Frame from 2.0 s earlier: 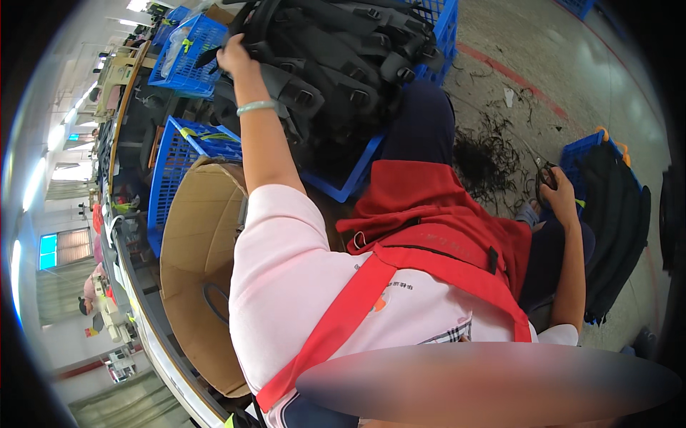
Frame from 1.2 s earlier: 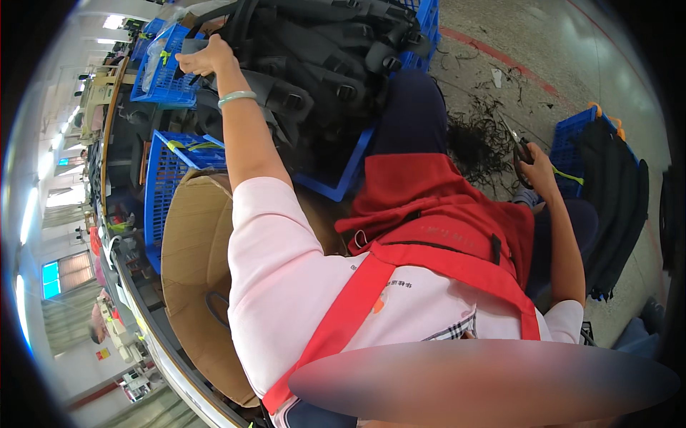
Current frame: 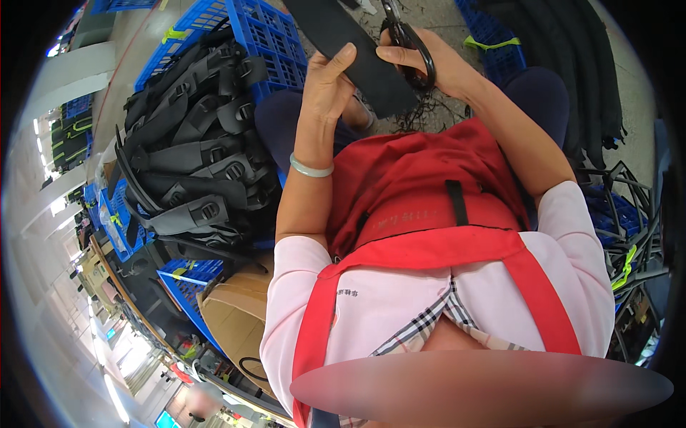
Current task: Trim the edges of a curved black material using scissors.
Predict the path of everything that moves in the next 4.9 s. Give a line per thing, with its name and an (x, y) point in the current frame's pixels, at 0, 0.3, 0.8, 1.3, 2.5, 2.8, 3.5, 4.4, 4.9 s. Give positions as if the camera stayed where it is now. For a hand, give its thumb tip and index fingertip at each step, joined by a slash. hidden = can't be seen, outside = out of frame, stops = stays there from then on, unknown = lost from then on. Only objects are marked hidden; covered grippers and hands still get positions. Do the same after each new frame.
black-handled scissors: (399, 32) (398, 38) (391, 70) (394, 73) (387, 72) (385, 72) (388, 75) (389, 69) (386, 69)
curved black padded strap: (327, 24) (265, 24) (264, 44) (266, 46) (281, 38) (284, 40) (282, 40) (302, 43) (299, 44)
left hand: (348, 45)/(348, 35) (354, 56)/(344, 43) (315, 59)/(304, 48) (322, 62)/(311, 53) (343, 63)/(333, 51) (341, 64)/(331, 52) (336, 62)/(327, 53) (343, 63)/(336, 52) (326, 57)/(320, 46)
right hand: (378, 55)/(389, 54) (376, 58)/(381, 46) (394, 102)/(394, 63) (396, 91)/(391, 69) (383, 98)/(394, 62) (385, 91)/(394, 67) (384, 97)/(396, 70) (395, 91)/(390, 61) (398, 95)/(388, 57)

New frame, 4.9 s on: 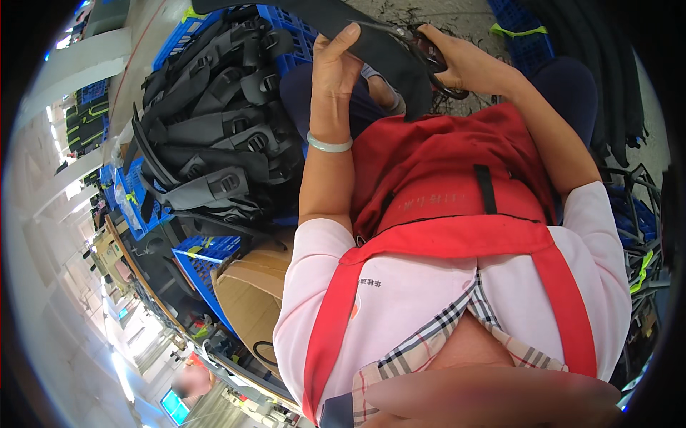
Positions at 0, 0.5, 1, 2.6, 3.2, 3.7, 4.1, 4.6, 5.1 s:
curved black padded strap: (327, 15) (331, 17) (334, 16) (337, 18) (340, 22) (343, 20) (338, 19) (338, 22) (343, 23)
left hand: (355, 28)/(348, 18) (359, 31)/(353, 18) (370, 35)/(362, 21) (357, 32)/(348, 19) (369, 36)/(357, 20) (362, 32)/(356, 19) (352, 32)/(344, 19) (353, 39)/(344, 25) (363, 35)/(357, 21)
right hand: (428, 71)/(418, 34) (437, 70)/(421, 32) (424, 67)/(417, 35) (433, 76)/(420, 31) (443, 65)/(424, 33) (430, 64)/(420, 31) (435, 75)/(423, 31) (429, 67)/(419, 37) (426, 61)/(421, 40)

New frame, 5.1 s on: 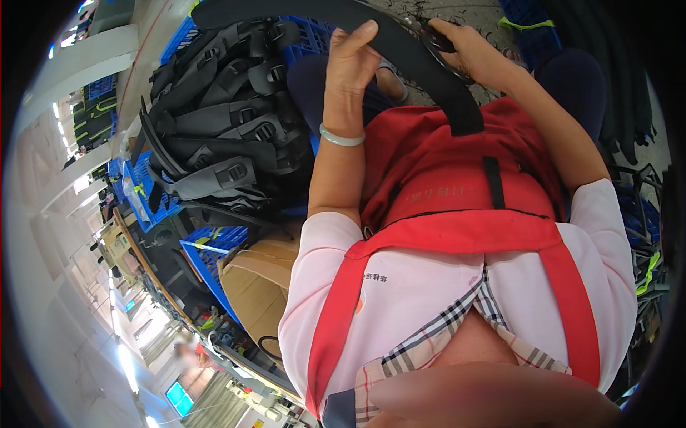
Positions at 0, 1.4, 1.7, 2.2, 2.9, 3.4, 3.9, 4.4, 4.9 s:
black-handled scissors: (428, 35) (425, 33) (422, 35) (433, 25) (446, 27) (432, 40) stops
curved black padded strap: (348, 14) (350, 19) (351, 19) (367, 24) (400, 40) (383, 35) stops
left hand: (368, 25)/(362, 13) (360, 20)/(351, 10) (374, 26)/(368, 15) (361, 19)/(349, 5) (369, 18)/(358, 3) (366, 23)/(355, 7) (375, 26)/(362, 13) (373, 24)/(362, 8) (366, 23)/(357, 9)
right hand: (432, 52)/(427, 31) (433, 53)/(428, 26) (436, 60)/(426, 27) (440, 47)/(436, 25) (458, 53)/(444, 21) (426, 67)/(429, 36) (428, 59)/(431, 36) stops

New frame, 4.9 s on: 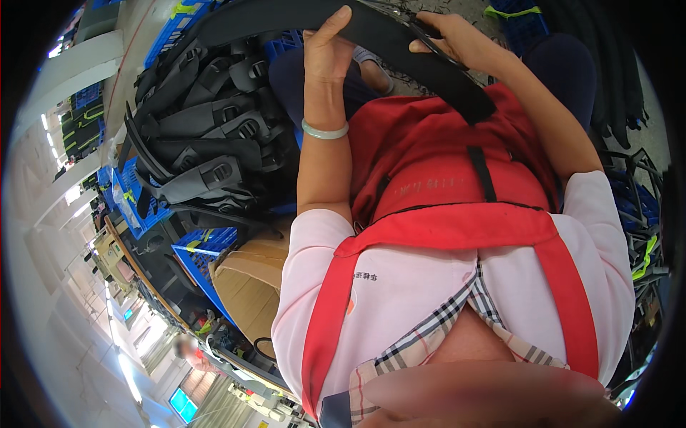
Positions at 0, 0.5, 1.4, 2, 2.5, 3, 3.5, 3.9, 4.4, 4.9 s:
black-handled scissors: (419, 29) (418, 28) (421, 25) (418, 21) (417, 23) (420, 17) (421, 14) (426, 22) (431, 41) (435, 35)
curved black padded strap: (361, 22) (364, 24) (369, 22) (371, 23) (369, 23) (382, 26) (393, 28) (393, 37) (400, 54) (400, 50)
left hand: (346, 12)/outside (350, 11)/outside (357, 17)/(347, 3) (366, 17)/(354, 2) (334, 9)/outside (364, 13)/outside (377, 11)/outside (365, 22)/(344, 3) (366, 35)/(350, 12) (340, 20)/(325, 9)
right hand: (408, 46)/(412, 27) (406, 43)/(415, 28) (407, 42)/(417, 28) (405, 40)/(422, 28) (404, 41)/(419, 23) (408, 37)/(424, 17) (414, 34)/(428, 17) (415, 49)/(432, 26) (421, 73)/(436, 43) (423, 68)/(441, 34)

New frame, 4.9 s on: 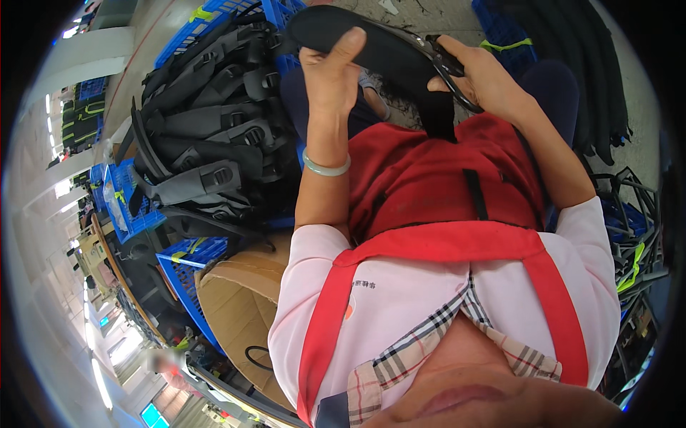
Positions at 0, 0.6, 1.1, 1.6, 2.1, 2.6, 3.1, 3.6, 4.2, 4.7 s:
black-handled scissors: (438, 60) (440, 60) (460, 51) (470, 54) (486, 51) (512, 47) (542, 47) (544, 36) (556, 42) (583, 47)
curved black padded strap: (409, 68) (413, 72) (428, 63) (440, 71) (449, 71) (469, 79) (483, 87) (475, 93) (484, 103) (499, 114)
left hand: (361, 37)/(349, 26) (376, 42)/(366, 29) (378, 24)/(370, 14) (396, 22)/(390, 7) (412, 20)/(408, 7) (452, 31)/(451, 19) (482, 42)/(482, 30) (472, 26)/(474, 10) (494, 42)/(496, 29) (520, 61)/(524, 46)
right hand: (426, 88)/(443, 60) (428, 88)/(444, 59) (443, 79)/(459, 51) (460, 90)/(474, 51) (474, 80)/(493, 60) (504, 91)/(512, 53) (539, 93)/(551, 56) (543, 88)/(552, 27) (554, 86)/(563, 39) (588, 91)/(584, 30)

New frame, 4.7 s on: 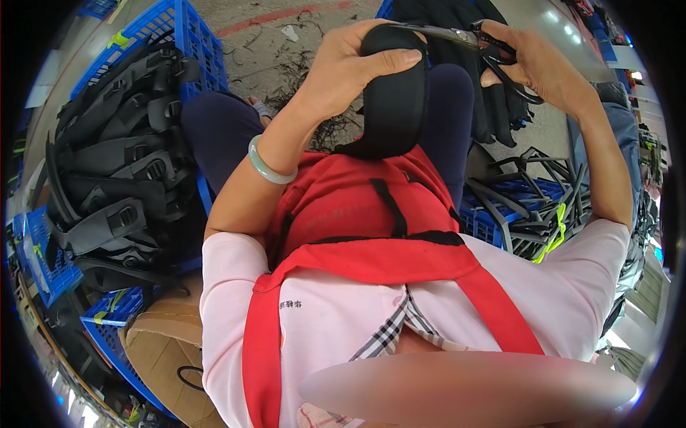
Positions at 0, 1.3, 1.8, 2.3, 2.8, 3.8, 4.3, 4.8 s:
black-handled scissors: (478, 42) (460, 35) (436, 39) (400, 58) (405, 1) (352, 50) (365, 75) (351, 68)
curved black padded strap: (394, 111) (408, 126) (370, 100) (362, 88) (394, 63) (214, 34) (245, 34) (269, 48)
left hand: (414, 59)/(418, 47) (432, 85)/(437, 68) (358, 41)/(364, 27) (346, 32)/(345, 23) (373, 11)/outside (316, 35)/(304, 17) (306, 45)/(296, 22) (287, 55)/(288, 44)
right hand: (482, 78)/(481, 27) (488, 51)/(497, 23) (432, 86)/(443, 41) (388, 83)/(411, 54) (384, 11)/(398, 4) (322, 64)/(324, 63) (351, 100)/(345, 79) (332, 87)/(346, 75)

